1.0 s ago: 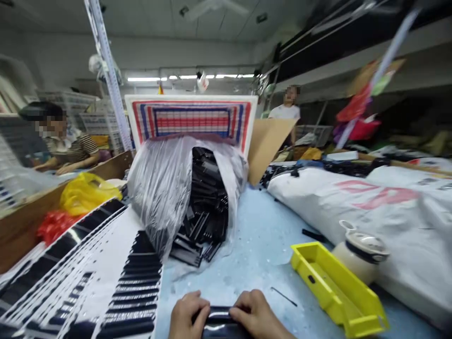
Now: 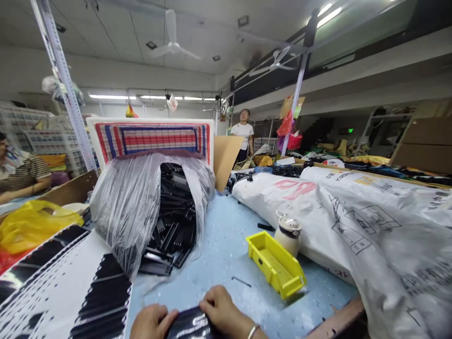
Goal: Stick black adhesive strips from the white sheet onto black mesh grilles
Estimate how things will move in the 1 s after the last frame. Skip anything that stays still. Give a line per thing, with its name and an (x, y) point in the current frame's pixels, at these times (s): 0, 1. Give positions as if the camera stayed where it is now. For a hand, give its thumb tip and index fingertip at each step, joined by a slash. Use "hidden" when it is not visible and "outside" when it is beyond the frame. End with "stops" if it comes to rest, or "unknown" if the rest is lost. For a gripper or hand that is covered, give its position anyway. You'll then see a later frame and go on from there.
batch of grilles with glossy black strips: (191, 327) (192, 337)
right hand: (204, 299)/(212, 308) (190, 300)/(192, 307)

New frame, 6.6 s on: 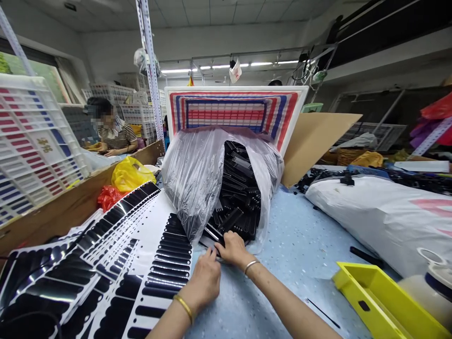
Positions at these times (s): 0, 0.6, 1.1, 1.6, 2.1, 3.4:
black mesh grille: hidden (244, 266) (255, 305) (256, 307) (250, 311) (234, 311)
black mesh grille: hidden (221, 255) (214, 253) (225, 304) (238, 310) (236, 337)
left hand: (216, 270)/(221, 265) (225, 247)/(214, 245) (217, 246)/(207, 231) (230, 299)/(214, 262) (238, 300)/(232, 275) (211, 327)/(210, 284)
right hand: (218, 243)/(224, 243) (252, 283)/(257, 284) (267, 333)/(260, 304) (260, 335)/(254, 309) outside/(249, 322) outside/(246, 321)

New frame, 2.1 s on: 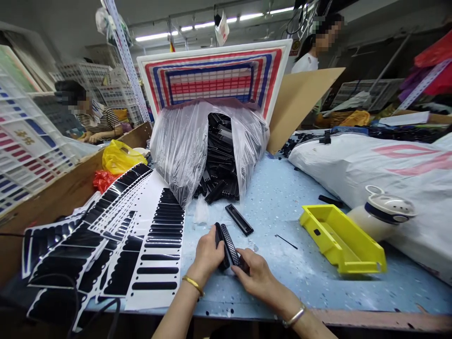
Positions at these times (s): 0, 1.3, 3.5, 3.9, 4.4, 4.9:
black mesh grille: (231, 247) (218, 249) (224, 239) stops
black mesh grille: (220, 247) (218, 262) (223, 246) stops
black mesh grille: (239, 219) (239, 219) (226, 271) (222, 258) (225, 255) (227, 253)
left hand: (222, 242)/(219, 227) (200, 260)/(200, 235) (207, 275)/(209, 268) (200, 266)/(198, 238) (209, 267)/(207, 236) (215, 201)/(215, 195)
right hand: (235, 267)/(231, 255) (233, 273)/(229, 254) (249, 284)/(245, 274) (243, 266)/(237, 252) (252, 266)/(242, 242) (253, 263)/(247, 254)

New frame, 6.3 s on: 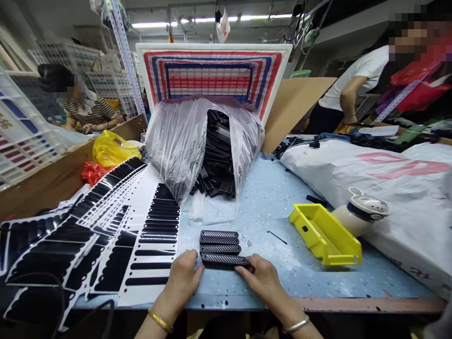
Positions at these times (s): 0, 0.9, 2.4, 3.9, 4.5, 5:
yellow plastic bin: (324, 234) (324, 234) (324, 234) (312, 235) (307, 237) (305, 234)
left hand: (196, 265)/(198, 263) (210, 196)/(204, 192) (204, 255)/(198, 249) (236, 240)/(229, 221) (302, 239)/(303, 234) (305, 253)/(303, 241)
right hand: (239, 266)/(241, 265) (252, 253)/(249, 247) (252, 251)/(251, 247) (333, 247)/(330, 246) (331, 246)/(321, 240) (331, 249)/(315, 241)

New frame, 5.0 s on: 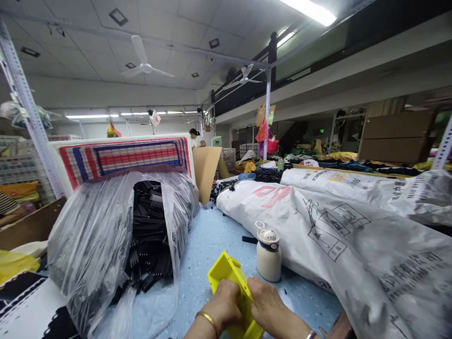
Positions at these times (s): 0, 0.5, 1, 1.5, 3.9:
yellow plastic bin: (234, 294) (231, 283) (230, 283) (231, 286) (244, 291)
left hand: (243, 323)/(241, 303) (248, 308)/(245, 298) (254, 299)/(249, 300) (246, 304)/(242, 296) outside/(147, 333)
right hand: (259, 300)/(248, 296) (245, 301)/(243, 297) (250, 300)/(245, 298) (251, 300)/(247, 299) outside

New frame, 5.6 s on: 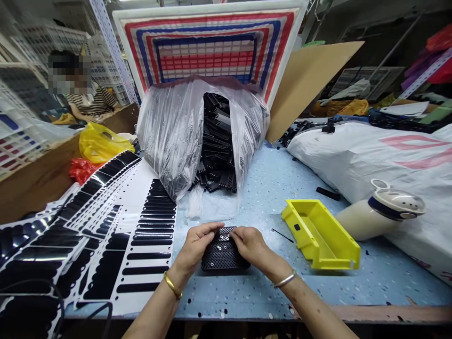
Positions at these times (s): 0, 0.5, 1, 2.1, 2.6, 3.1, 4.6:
left hand: (218, 233)/(224, 225) (197, 240)/(201, 239) (202, 237)/(205, 240) (194, 241)/(206, 233) stops
right hand: (231, 232)/(232, 242) (237, 236)/(232, 234) (236, 230)/(233, 232) (254, 244)/(234, 230) (248, 239)/(233, 229) (252, 242)/(235, 227) (251, 238)/(236, 227)

